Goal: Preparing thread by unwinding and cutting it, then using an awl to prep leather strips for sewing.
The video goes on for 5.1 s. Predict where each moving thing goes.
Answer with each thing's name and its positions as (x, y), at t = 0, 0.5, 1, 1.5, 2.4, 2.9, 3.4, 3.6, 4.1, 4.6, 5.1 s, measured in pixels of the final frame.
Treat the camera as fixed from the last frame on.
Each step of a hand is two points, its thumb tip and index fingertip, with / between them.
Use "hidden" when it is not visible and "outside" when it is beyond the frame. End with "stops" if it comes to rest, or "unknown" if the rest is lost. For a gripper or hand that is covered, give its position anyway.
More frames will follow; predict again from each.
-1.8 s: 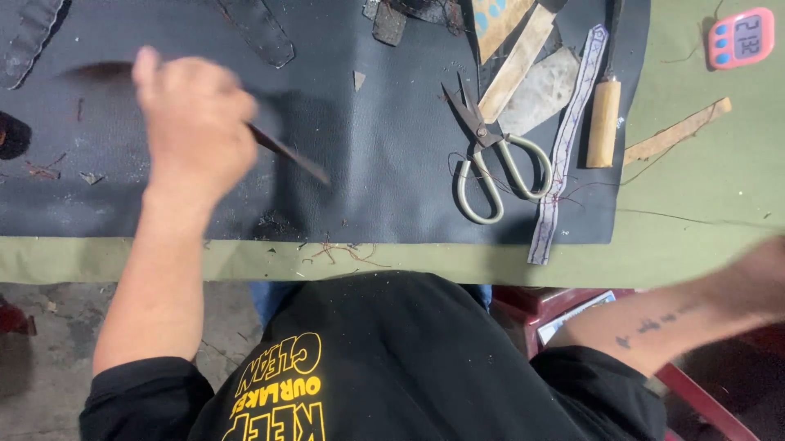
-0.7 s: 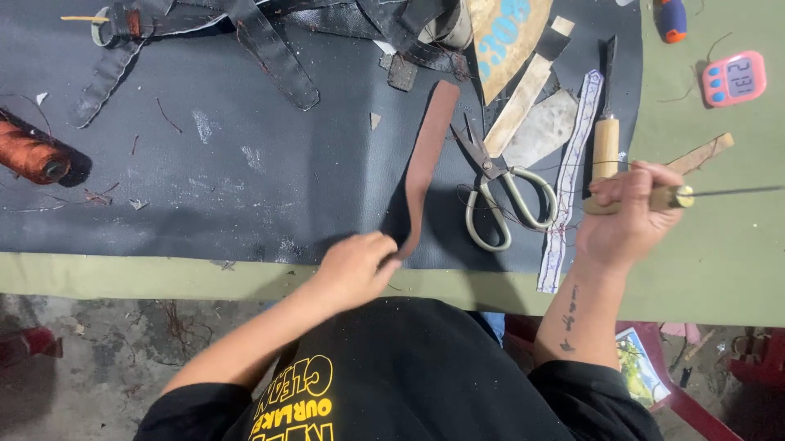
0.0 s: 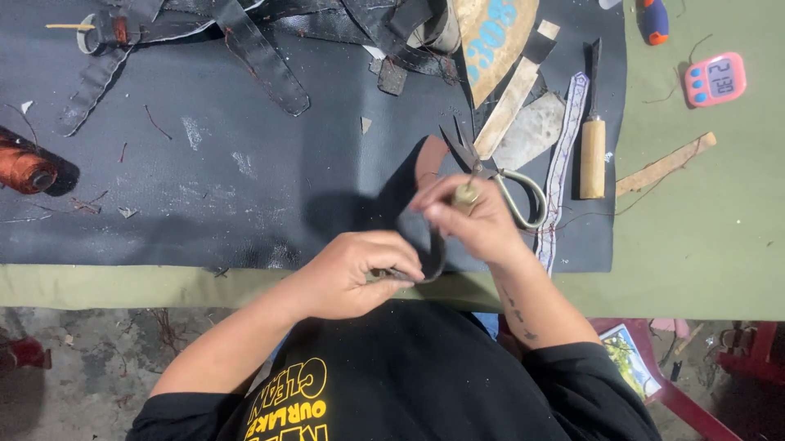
brown leather strip: (430, 227) (405, 206) (381, 242) (436, 147) (432, 124) (433, 126) (433, 126) (432, 125) (434, 130) (435, 133) (442, 137)
wooden-handled awl: (466, 194) (441, 220) (454, 252) (582, 113) (368, 168) (368, 168) (372, 169) (374, 168) (370, 175) stops
left hand: (406, 274)/(422, 279) (398, 248)/(408, 255) (328, 196)/(339, 195) (338, 135)/(353, 135) (343, 123)/(351, 110) (341, 128)/(349, 109) (341, 128)/(351, 109) (342, 128)/(353, 109) (339, 120)/(347, 112) (344, 125)/(351, 118) (351, 130)/(358, 125)
right hand: (421, 209)/(420, 206) (398, 235)/(398, 227) (445, 289)/(432, 271) (550, 114)/(557, 99) (368, 176)/(362, 144) (369, 174)/(363, 144) (372, 173)/(363, 145) (376, 170)/(363, 146) (369, 180)/(364, 154) (373, 176)/(362, 152) (374, 176)/(363, 149)

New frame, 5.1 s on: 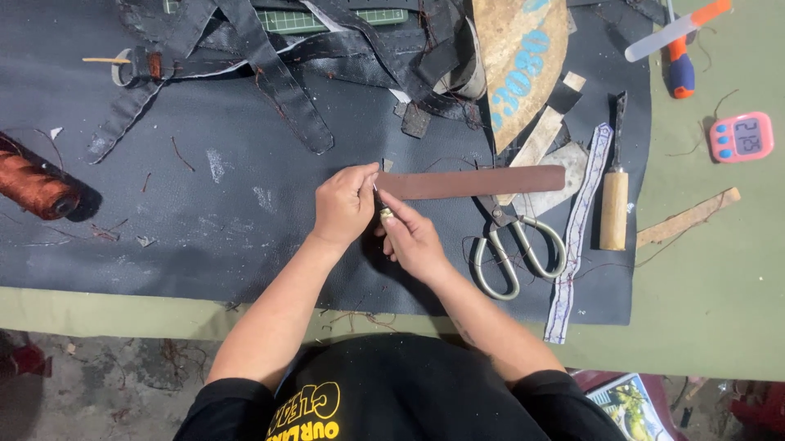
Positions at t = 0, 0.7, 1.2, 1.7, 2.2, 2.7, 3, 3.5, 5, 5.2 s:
wooden-handled awl: (386, 217) (390, 217) (393, 218) (396, 222) (397, 223) (401, 224) (403, 217) (398, 216) (386, 215) (384, 215)
left hand: (371, 173)/(378, 168) (367, 173)/(369, 170) (372, 179)/(375, 186) (378, 180)/(378, 191) (379, 183)/(379, 193) (382, 185)/(380, 196) (376, 176)/(380, 181) (369, 174)/(377, 171) (361, 174)/(376, 172) (360, 175)/(377, 171)
right hand: (391, 218)/(381, 191) (394, 219)/(384, 193) (394, 220)/(385, 189) (397, 222)/(389, 188) (402, 222)/(389, 188) (403, 228)/(394, 193) (402, 227)/(399, 197) (395, 226)/(392, 196) (391, 211)/(379, 188) (386, 213)/(377, 187)

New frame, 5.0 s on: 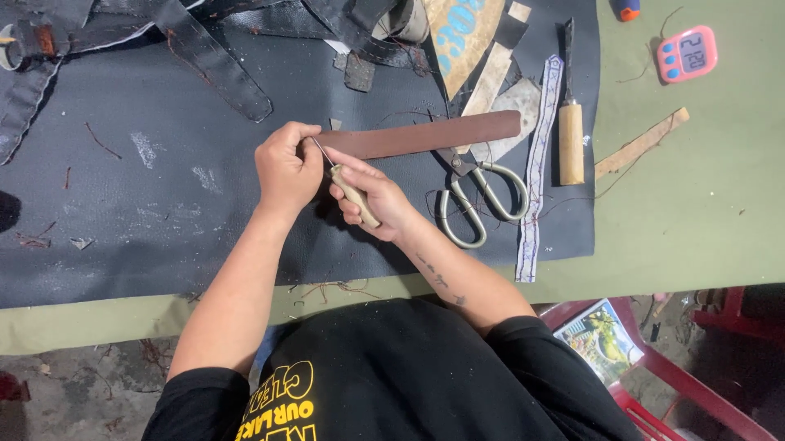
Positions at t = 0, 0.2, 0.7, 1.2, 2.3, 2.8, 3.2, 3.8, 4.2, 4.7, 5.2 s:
brown leather strip: (411, 138) (412, 136) (406, 142) (405, 145) (398, 142) stops
wooden-handled awl: (340, 176) (337, 177) (343, 194) (342, 193) (339, 190) (338, 190) (337, 190) (336, 193) (334, 195) (340, 196) (340, 194)
length of brown thread: hidden hidden (310, 135) (299, 154) (328, 142) (323, 143) (321, 142) (334, 143) (339, 142) stops
left hand: (304, 135)/(320, 130) (304, 136)/(321, 130) (257, 136)/(266, 105) (286, 154)/(289, 130) (301, 154)/(292, 134) (299, 151)/(297, 147) (296, 151)/(295, 149) (293, 150)/(298, 153) (300, 155)/(302, 157) (309, 157)/(312, 160) (290, 155)/(294, 147)
right hand: (344, 171)/(328, 149) (338, 174)/(326, 149) (348, 187)/(327, 168) (349, 185)/(326, 170) (340, 191)/(325, 168) (338, 192)/(323, 168) (339, 193)/(324, 171) (334, 199)/(326, 172) (331, 202)/(326, 172) (339, 197)/(328, 162) (336, 201)/(331, 165)

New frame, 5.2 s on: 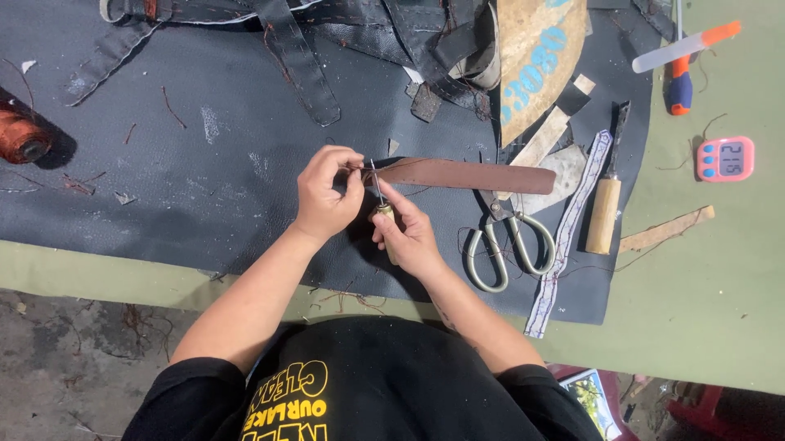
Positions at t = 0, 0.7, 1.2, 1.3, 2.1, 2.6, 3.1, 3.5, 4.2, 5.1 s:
length of brown thread: (405, 164) (401, 164) (401, 161) (402, 162) (415, 187) (415, 187) (413, 190) (374, 151) stops
left hand: (354, 166)/(361, 160) (362, 164)/(365, 171) (361, 172)/(357, 157) (370, 173)/(364, 157) (369, 169)/(368, 166) (371, 170)/(370, 169) (368, 170)/(371, 176) (361, 168)/(362, 181) (358, 163)/(360, 179) (369, 165)/(371, 171)

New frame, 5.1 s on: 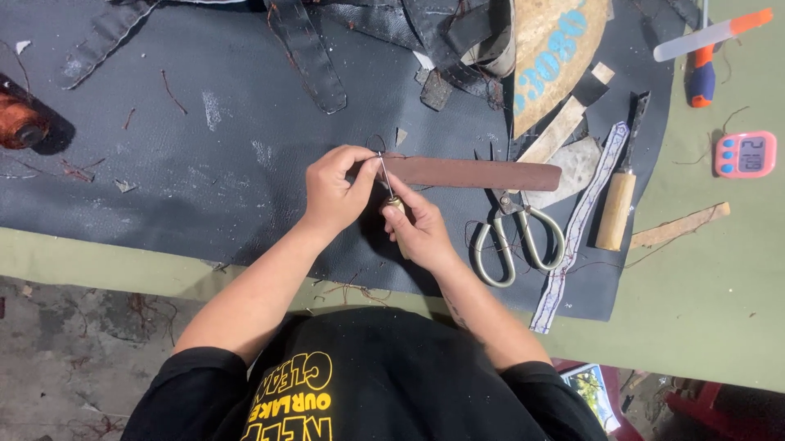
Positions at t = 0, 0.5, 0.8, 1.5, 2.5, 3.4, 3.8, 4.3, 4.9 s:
brown leather strip: (460, 173) (454, 181) (438, 180) (442, 183) (450, 183) (457, 186) (466, 189) (460, 185) (434, 177)
wooden-handled awl: (395, 206) (391, 214) (383, 222) (397, 223) (396, 218) (401, 215) (410, 210) (436, 213) (586, 255)
length of brown thread: (379, 140) (377, 143) (416, 199) (419, 201) (424, 199) (396, 166) (401, 173) (412, 177) (466, 189)
left hand: (375, 156)/(378, 163) (365, 150)/(369, 163) (350, 140)/(357, 152) (363, 152)/(365, 157) (369, 154)/(374, 144) (378, 166)/(387, 161) (384, 173)/(390, 176) (373, 165)/(383, 168) (339, 147)/(351, 155)
right hand: (388, 209)/(389, 176) (391, 211)/(377, 181) (384, 224)/(372, 193) (391, 225)/(384, 199) (392, 218)/(382, 197) (397, 215)/(388, 195) (408, 210)/(402, 182) (434, 216)/(445, 176) (604, 252)/(621, 210)

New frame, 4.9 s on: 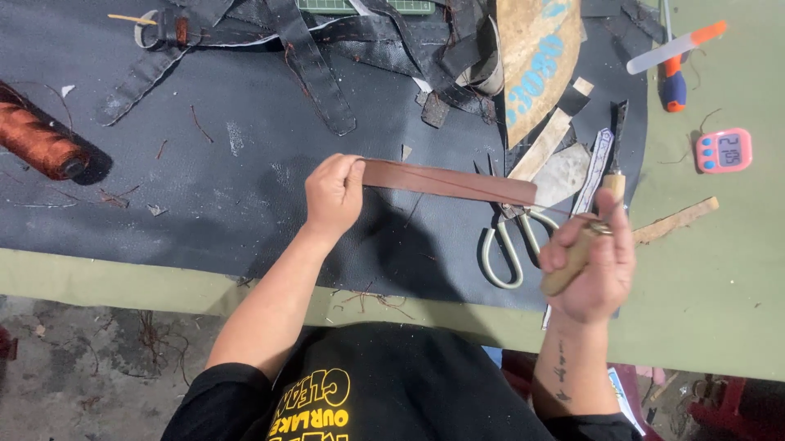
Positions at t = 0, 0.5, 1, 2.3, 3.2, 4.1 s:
brown leather strip: (442, 183) (417, 173) (388, 136) (405, 127) (401, 130) (400, 132)
wooden-handled awl: (586, 239) hidden hidden (409, 187) (445, 225) (459, 235)
length of brown thread: (472, 189) (560, 211) (396, 170) (454, 192) (418, 205) (430, 209)
left hand: (355, 160)/(366, 168) (326, 149)/(327, 171) (286, 130)/(303, 146) (377, 173)/(379, 168) (365, 165)/(362, 163) (365, 165)/(350, 150)
right hand: (602, 234)/(612, 195) outside (746, 291)/outside (385, 193)/(393, 185) (420, 222)/(429, 239) (433, 230)/(439, 245)

